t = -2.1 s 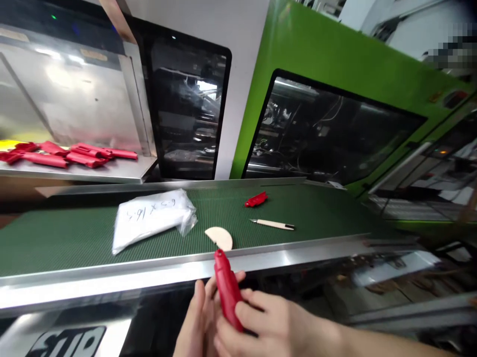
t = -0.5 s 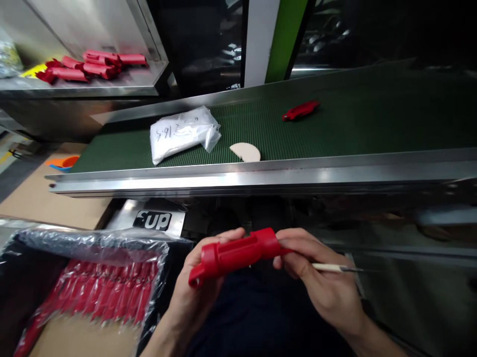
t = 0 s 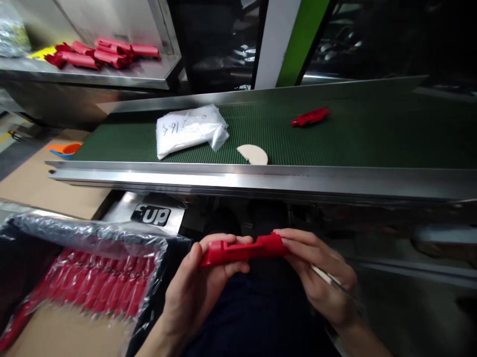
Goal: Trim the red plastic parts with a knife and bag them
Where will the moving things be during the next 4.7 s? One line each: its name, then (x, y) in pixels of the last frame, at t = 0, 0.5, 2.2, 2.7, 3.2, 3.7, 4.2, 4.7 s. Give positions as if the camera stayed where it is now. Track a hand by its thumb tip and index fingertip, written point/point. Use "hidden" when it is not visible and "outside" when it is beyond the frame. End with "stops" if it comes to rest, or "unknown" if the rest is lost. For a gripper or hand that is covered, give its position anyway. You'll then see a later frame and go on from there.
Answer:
red plastic shell part: (243, 250) (228, 228) hidden hidden (237, 228) (232, 256) (234, 260) (230, 260)
craft knife with cream handle: (326, 278) (278, 230) hidden hidden (383, 254) (250, 201) (251, 205) (243, 212)
left hand: (198, 240)/(232, 238) (193, 225)/(225, 223) unknown
right hand: (285, 254)/(279, 246) (262, 231)/(254, 224) outside outside (371, 227)/(358, 211) (272, 227)/(252, 207) (272, 228)/(254, 213) (270, 237)/(250, 221)

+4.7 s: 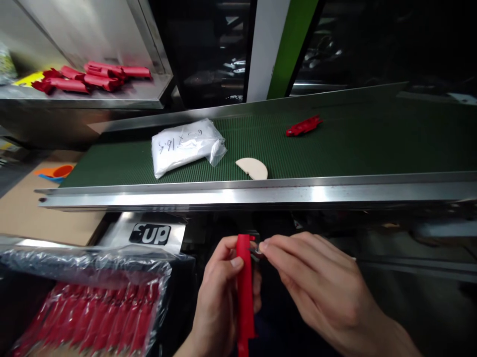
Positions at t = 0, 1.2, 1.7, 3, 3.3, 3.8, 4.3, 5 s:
red plastic shell part: (245, 293) (228, 292) (231, 302) (229, 315) (231, 319) (236, 323) (242, 327) (242, 224)
craft knife with cream handle: (259, 249) (262, 246) (271, 249) (274, 255) (277, 254) (293, 250) (292, 255) (276, 233)
left hand: (241, 255)/(252, 249) (245, 258)/(235, 249) (249, 274)/(239, 264) (232, 292)/(252, 294) (233, 290)/(259, 302) (230, 280)/(258, 299) (234, 274)/(260, 295) (265, 181)/(270, 184)
right hand: (284, 263)/(263, 249) (290, 265)/(265, 252) (280, 264)/(253, 251) (284, 271)/(261, 264) (283, 271)/(259, 264) (288, 275)/(260, 265) (297, 269)/(275, 258) (291, 245)/(277, 234)

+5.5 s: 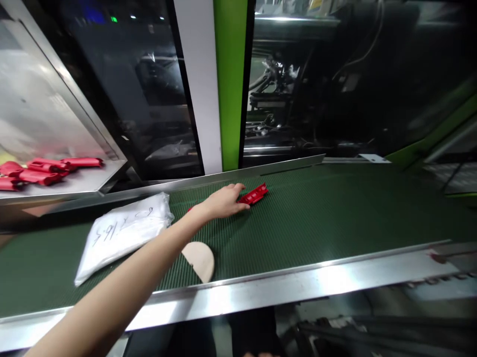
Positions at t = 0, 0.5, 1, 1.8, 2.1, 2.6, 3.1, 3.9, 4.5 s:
red plastic shell part: (198, 262) (214, 210) stops
red plastic shell part: (253, 196) (258, 299) outside outside outside outside outside outside outside
left hand: (249, 210)/(245, 193) (242, 319)/(236, 266) outside unknown

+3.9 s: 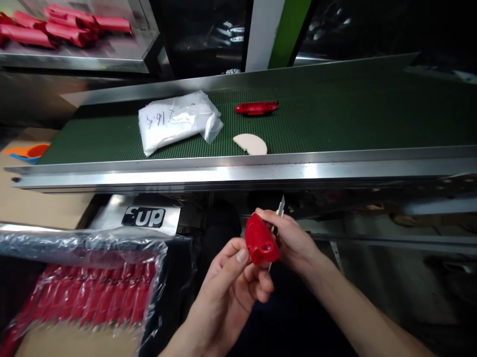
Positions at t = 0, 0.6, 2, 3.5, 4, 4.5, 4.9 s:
red plastic shell part: (261, 241) (249, 274) (237, 286) (232, 287) (245, 295) (241, 294) (242, 306)
craft knife with cream handle: (277, 222) (285, 217) (256, 241) (289, 228) (283, 210) (288, 233) (295, 227)
left hand: (249, 247)/(256, 253) (257, 244)/(255, 227) (229, 242)/(241, 236) (261, 259)/(245, 241) (272, 286)/(261, 263) (247, 271)/(260, 251) (245, 278)/(282, 267)
right hand: (257, 208)/(263, 225) (261, 218)/(253, 209) (273, 258)/(256, 245) (287, 245)/(260, 232) (303, 231)/(284, 214) (289, 256)/(268, 241) (307, 242)/(285, 232)

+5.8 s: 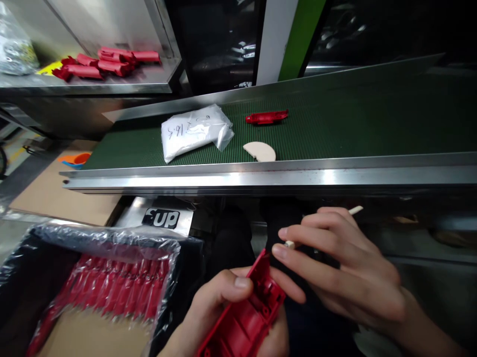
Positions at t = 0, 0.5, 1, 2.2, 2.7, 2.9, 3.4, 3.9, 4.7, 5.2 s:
red plastic shell part: (243, 310) (229, 263) (223, 251) hidden (186, 236) (188, 230) (182, 254) (186, 241) (232, 236) (259, 232)
craft knife with cream handle: (313, 232) (291, 268) (272, 294) (312, 147) stops
small clear plastic bag: (224, 139) (224, 139) (224, 139) (210, 137) (190, 136) (193, 184) (201, 233) (221, 229) (245, 227) (244, 212)
left hand: (249, 278)/(298, 314) (225, 224)/(255, 215) (208, 212)/(233, 200) unknown
right hand: (306, 258)/(279, 253) (299, 285)/(271, 276) (265, 315)/(240, 307) (228, 140)/(221, 144) (207, 153)/(217, 157) (192, 215)/(196, 221) (232, 227)/(222, 181) (241, 210)/(251, 215) (245, 231)/(244, 220) (300, 248)/(290, 243)

